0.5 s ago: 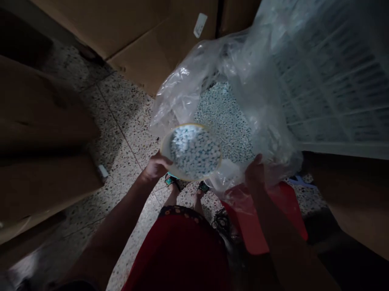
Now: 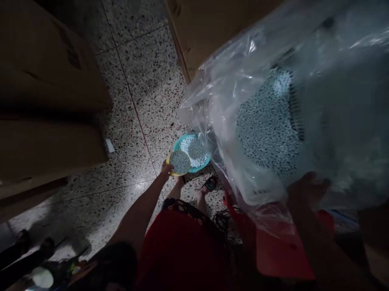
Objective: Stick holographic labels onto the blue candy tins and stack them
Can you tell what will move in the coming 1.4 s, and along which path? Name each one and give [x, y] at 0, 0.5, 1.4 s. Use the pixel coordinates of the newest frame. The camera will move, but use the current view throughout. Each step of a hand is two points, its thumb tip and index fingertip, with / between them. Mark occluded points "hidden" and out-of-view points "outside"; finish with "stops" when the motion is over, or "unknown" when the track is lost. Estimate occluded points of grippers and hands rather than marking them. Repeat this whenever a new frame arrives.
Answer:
left hand: [176, 165]/[171, 159] [184, 160]/[175, 154] [185, 159]/[173, 153]

